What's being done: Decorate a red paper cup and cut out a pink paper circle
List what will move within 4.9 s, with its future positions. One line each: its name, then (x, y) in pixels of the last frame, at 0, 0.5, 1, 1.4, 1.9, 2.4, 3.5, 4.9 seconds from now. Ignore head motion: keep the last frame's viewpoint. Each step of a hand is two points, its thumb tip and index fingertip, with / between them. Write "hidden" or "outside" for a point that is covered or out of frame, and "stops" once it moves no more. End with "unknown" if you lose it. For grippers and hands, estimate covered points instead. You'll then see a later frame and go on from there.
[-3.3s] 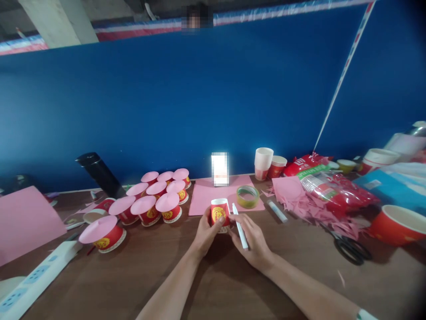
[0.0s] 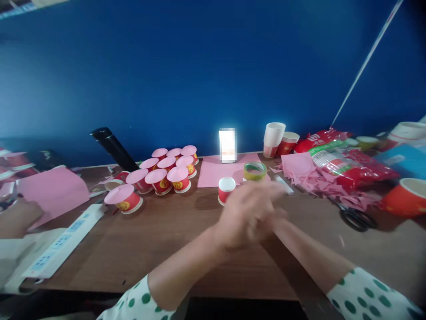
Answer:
white marker pen: (251, 193) (251, 192) (251, 190) (253, 190) (249, 193) (251, 203) (247, 203) (248, 201)
left hand: (258, 199)/(259, 180) (214, 192)/(216, 179) (226, 199)/(224, 179) (229, 194)/(225, 182) (227, 192)/(228, 183) (217, 184)/(223, 181) (221, 187)/(225, 183) (223, 188)/(226, 180)
right hand: (248, 192)/(242, 184) (245, 192)/(241, 184) (243, 195)/(242, 182) (244, 194)/(243, 181) (243, 198)/(240, 184) (246, 204)/(239, 196) (242, 204)/(237, 201) (243, 203)/(240, 199)

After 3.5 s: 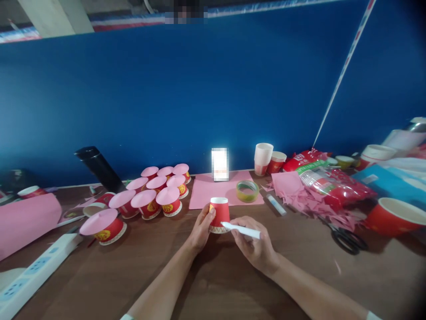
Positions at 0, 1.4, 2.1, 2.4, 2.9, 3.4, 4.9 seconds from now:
white marker pen: (241, 229) (242, 228) (248, 223) (250, 220) (253, 217) (255, 216) (252, 219)
right hand: (236, 231)/(231, 228) (238, 230)/(235, 226) (242, 223)/(239, 221) (245, 220)/(242, 219) (248, 217)/(244, 217) (249, 215)/(245, 215) (247, 218)/(243, 218)

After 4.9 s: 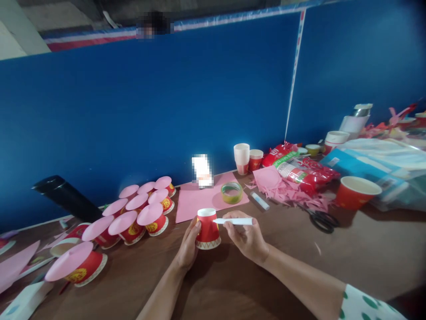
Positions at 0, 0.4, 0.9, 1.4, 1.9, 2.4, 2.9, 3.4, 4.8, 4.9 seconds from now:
white marker pen: (234, 221) (235, 219) (231, 231) (229, 231) (228, 232) (227, 232) (229, 228) (230, 226) stops
right hand: (229, 222)/(225, 222) (229, 221)/(226, 220) (226, 232)/(221, 230) (225, 232)/(220, 228) (223, 234)/(217, 231) (223, 233)/(217, 230) (224, 229)/(220, 228) (225, 227)/(222, 225) stops

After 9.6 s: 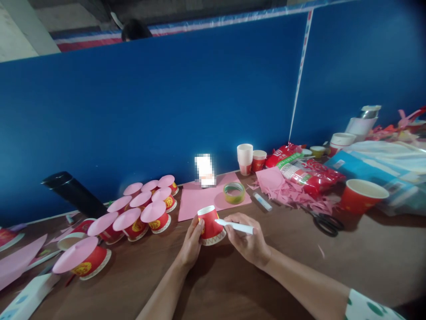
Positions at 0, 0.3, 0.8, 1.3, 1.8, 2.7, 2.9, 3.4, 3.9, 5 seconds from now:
left hand: (203, 220)/(206, 209) (203, 220)/(207, 210) (203, 219)/(209, 213) (204, 219)/(209, 212) (208, 222)/(209, 212) (214, 226)/(213, 212) (207, 221)/(209, 211) stops

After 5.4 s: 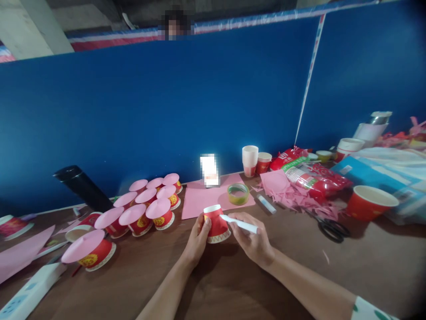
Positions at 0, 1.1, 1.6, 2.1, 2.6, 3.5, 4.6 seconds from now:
white marker pen: (239, 223) (239, 223) (241, 225) (238, 232) (237, 230) (241, 223) (241, 221)
left hand: (210, 219)/(213, 209) (210, 220)/(212, 210) (207, 218)/(211, 210) (203, 218)/(208, 210) (214, 226)/(210, 210) (220, 229)/(217, 212) (222, 231)/(215, 210)
right hand: (234, 224)/(228, 219) (234, 224)/(229, 219) (235, 227)/(231, 222) (232, 234)/(227, 230) (233, 232)/(226, 226) (237, 224)/(231, 218) (237, 222)/(231, 218)

